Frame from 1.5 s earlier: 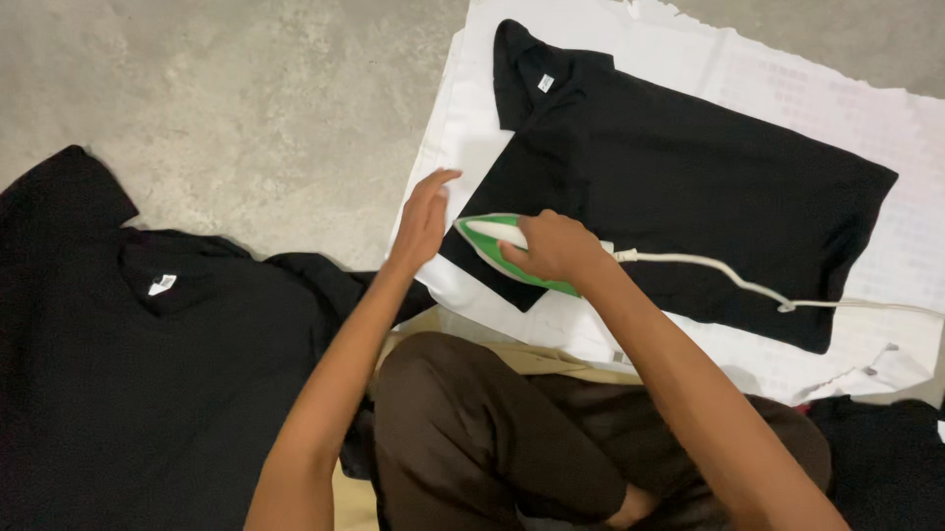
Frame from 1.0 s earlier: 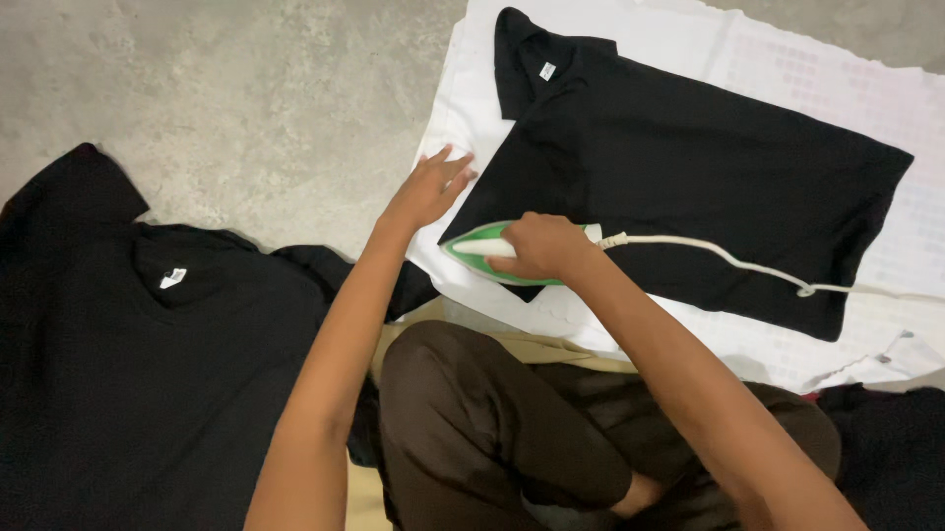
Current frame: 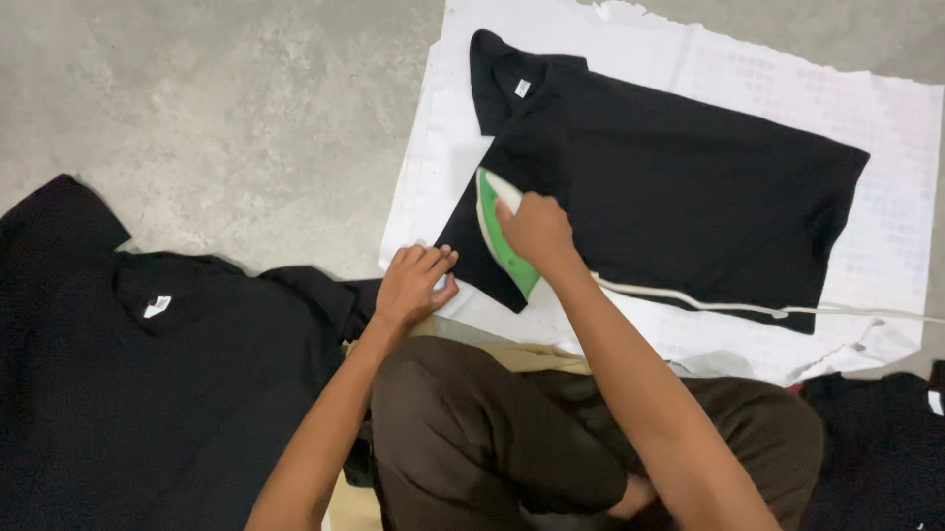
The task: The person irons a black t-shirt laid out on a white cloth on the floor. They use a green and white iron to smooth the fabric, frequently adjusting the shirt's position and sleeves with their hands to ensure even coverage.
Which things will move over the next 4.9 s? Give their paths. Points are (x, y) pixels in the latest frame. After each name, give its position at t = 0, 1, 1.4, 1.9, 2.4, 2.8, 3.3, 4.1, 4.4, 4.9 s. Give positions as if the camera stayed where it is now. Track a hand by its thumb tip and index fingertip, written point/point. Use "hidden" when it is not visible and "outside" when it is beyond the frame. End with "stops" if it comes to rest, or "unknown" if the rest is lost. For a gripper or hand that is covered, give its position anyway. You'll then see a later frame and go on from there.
green and white iron: (511, 233) (598, 220) (884, 220) (932, 227) (760, 227) (595, 244) (515, 225) (510, 209) (631, 266) (587, 248)
black t-shirt: (657, 192) (661, 198) (636, 203) (611, 202) (627, 198) stops
left hand: (452, 274)/(460, 257) (447, 306)/(468, 278) (464, 344)/(447, 329) (790, 325)/(786, 330) (644, 235)/(640, 240) (470, 210)/(473, 159) (449, 266)/(459, 157) (446, 267)/(439, 154) (442, 270)/(435, 155) (495, 290)/(482, 181)
right hand: (493, 206)/(524, 218) (592, 190)/(609, 207) (906, 179)/(927, 228) outside (742, 215)/(760, 223) (564, 246)/(586, 238) (481, 230)/(510, 216) (477, 200)/(508, 196) (610, 274)/(644, 269) (555, 254)/(584, 248)

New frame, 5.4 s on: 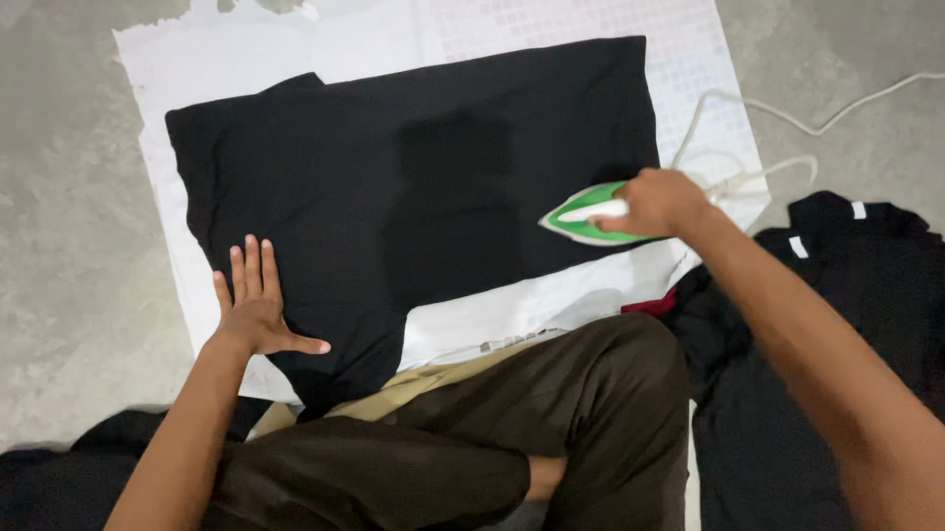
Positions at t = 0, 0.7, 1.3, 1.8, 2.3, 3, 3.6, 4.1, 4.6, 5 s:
green and white iron: (613, 214) (588, 219) (437, 232) (546, 193) (329, 225) (461, 192) (503, 171) (445, 171) (581, 142) (507, 135)
left hand: (331, 356)/(268, 245) (327, 357)/(265, 242) (329, 357)/(264, 240) (331, 335)/(263, 235) (274, 317)/(207, 216) (279, 323)/(215, 213) (340, 263)/(263, 178) (337, 270)/(247, 185) (466, 262)/(463, 237) (650, 247)/(650, 248)
right hand: (594, 225)/(624, 212) (569, 234)/(605, 221) (393, 256)/(420, 231) (518, 201)/(550, 192) (282, 238)/(331, 214) (428, 203)/(466, 184) (470, 182)/(503, 173) (402, 165)/(445, 157) (554, 140)/(590, 141) (473, 144)/(519, 133)

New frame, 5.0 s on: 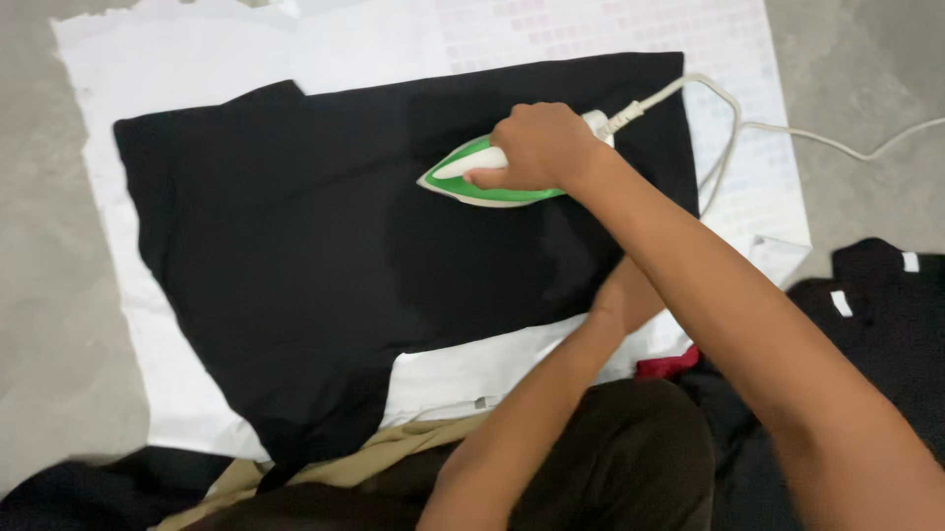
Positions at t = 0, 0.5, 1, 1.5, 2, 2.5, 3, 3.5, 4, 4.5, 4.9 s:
green and white iron: (509, 167) (440, 223) (367, 222) (607, 182) (588, 230) (526, 255) (666, 232) (524, 241) (601, 195) (630, 184) (681, 167)
black t-shirt: (406, 218) (403, 231) (403, 231) (403, 231) (403, 231) (403, 231) (403, 231) (403, 231) (435, 227) (410, 209) (390, 206)
left hand: (665, 293)/(665, 293) (307, 268)/(307, 234) (269, 278)/(212, 225) (275, 287)/(218, 231) (270, 284)/(215, 229) (271, 284)/(215, 228) (270, 281)/(210, 226) (209, 190)/(201, 188) (248, 116)/(247, 104) outside (573, 94)/(573, 40)
right hand: (468, 176)/(523, 164) (406, 265)/(441, 224) (309, 219)/(381, 203) (576, 178)/(625, 179) (559, 235)/(609, 231) (485, 274)/(530, 258) (645, 230)/(688, 236) (495, 211)/(541, 240) (609, 147)/(652, 210) (656, 137)/(667, 208) (718, 119)/(732, 195)

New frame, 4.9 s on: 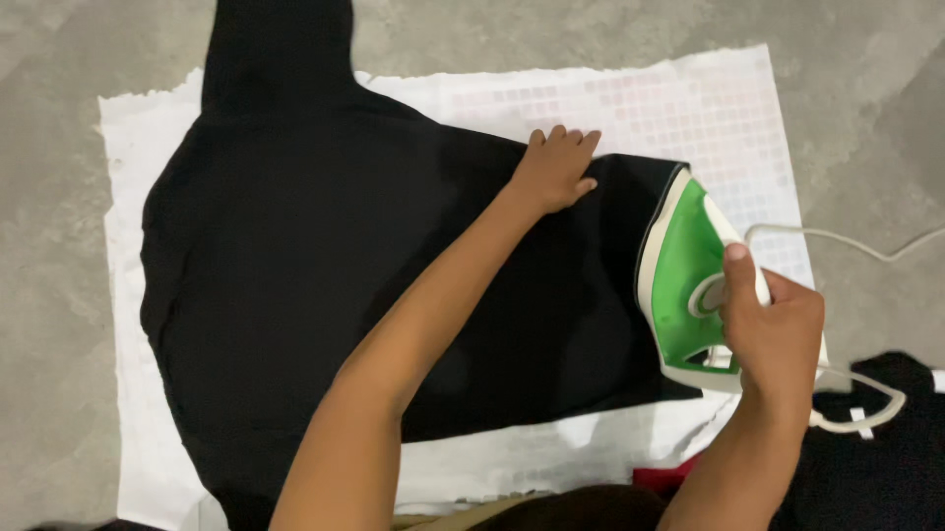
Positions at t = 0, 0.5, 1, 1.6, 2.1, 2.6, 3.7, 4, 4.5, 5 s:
green and white iron: (697, 288) (742, 284) (734, 281) (763, 279) (780, 298) (754, 294) (407, 231) (381, 296) (418, 244) (507, 217)
black t-shirt: (406, 273) (395, 284) (393, 280) (389, 255) (427, 269) stops
left hand: (593, 183)/(596, 134) (602, 207)/(632, 173) (613, 276)/(613, 263) (646, 123)/(662, 89) (636, 303)/(643, 314) (646, 425)/(652, 419) (241, 314)/(221, 259) stops
right hand: (736, 246)/(750, 325) (789, 246)/(796, 331) (781, 257)/(752, 316) (813, 244)/(803, 328) (840, 263)/(810, 331) (801, 253)/(782, 314) (379, 183)/(426, 190) (336, 275)/(384, 265) (379, 230)/(416, 217) (479, 190)/(517, 192)

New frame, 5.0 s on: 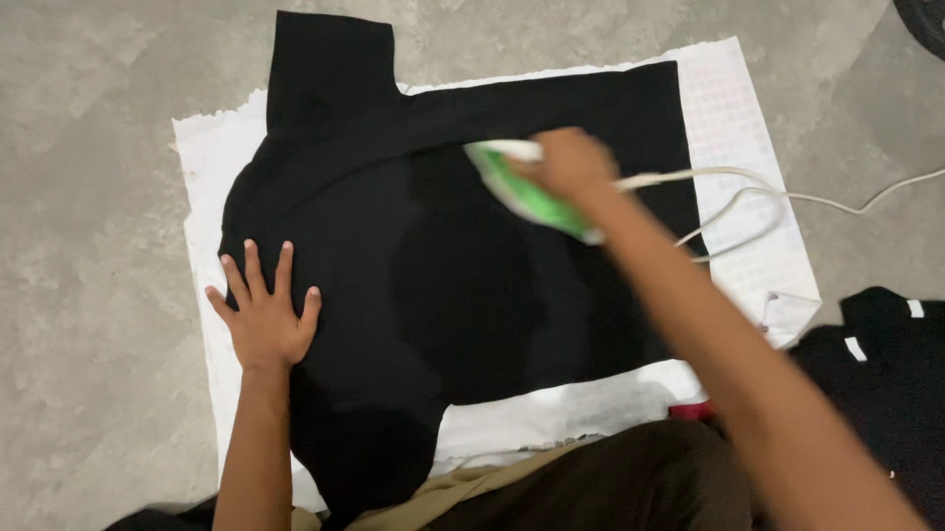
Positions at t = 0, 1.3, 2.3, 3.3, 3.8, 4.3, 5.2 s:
green and white iron: (534, 187) (565, 211) (407, 257) (481, 314) (533, 322) (384, 329) (490, 282)
left hand: (316, 290)/(288, 247) (314, 293)/(285, 249) (311, 294)/(294, 249) (312, 299)/(295, 252) (301, 302)/(288, 261) (317, 420)/(276, 300) (324, 422)/(288, 302)
right hand: (511, 165)/(540, 167) (536, 225)/(571, 214) (371, 254)/(421, 236) (442, 347)/(470, 325) (509, 341)/(542, 319) (344, 349)/(385, 318) (459, 292)/(494, 274)

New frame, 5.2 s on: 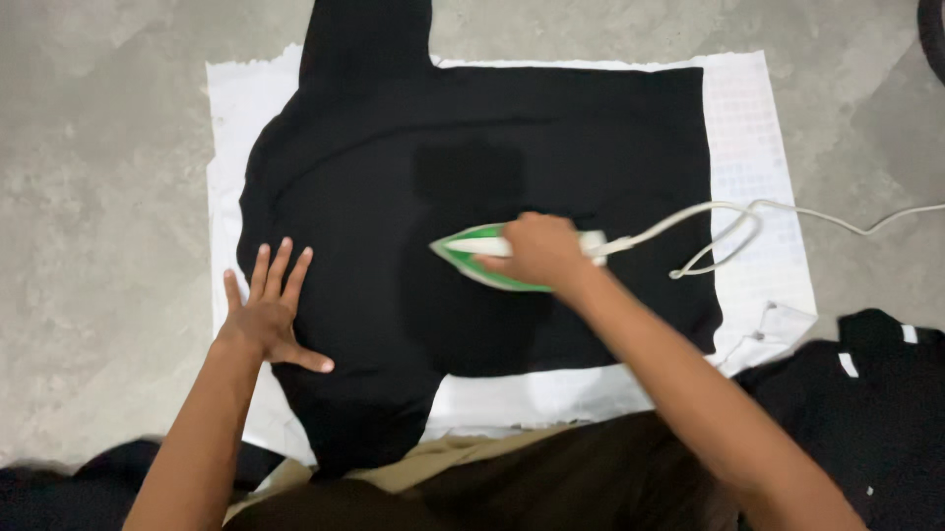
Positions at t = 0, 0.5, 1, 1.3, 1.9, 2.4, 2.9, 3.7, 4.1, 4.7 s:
green and white iron: (509, 255) (663, 181) (455, 219) (316, 224) (303, 223) (310, 244) (327, 256) (327, 293) (329, 300) (327, 241)
left hand: (331, 374)/(309, 254) (336, 365)/(311, 249) (325, 364)/(293, 247) (324, 342)/(299, 275) (316, 338)/(296, 279) (304, 325)/(298, 325) (292, 336)/(277, 308) (269, 360)/(229, 263) (265, 361)/(217, 264) (260, 365)/(230, 258)
right hand: (479, 261)/(513, 249) (651, 137)/(697, 152) (427, 198)/(455, 191) (284, 204)/(311, 185) (269, 217)/(281, 195) (275, 240)/(290, 215) (290, 251)/(310, 228) (291, 308)/(318, 276) (288, 304)/(319, 269) (289, 218)/(330, 205)

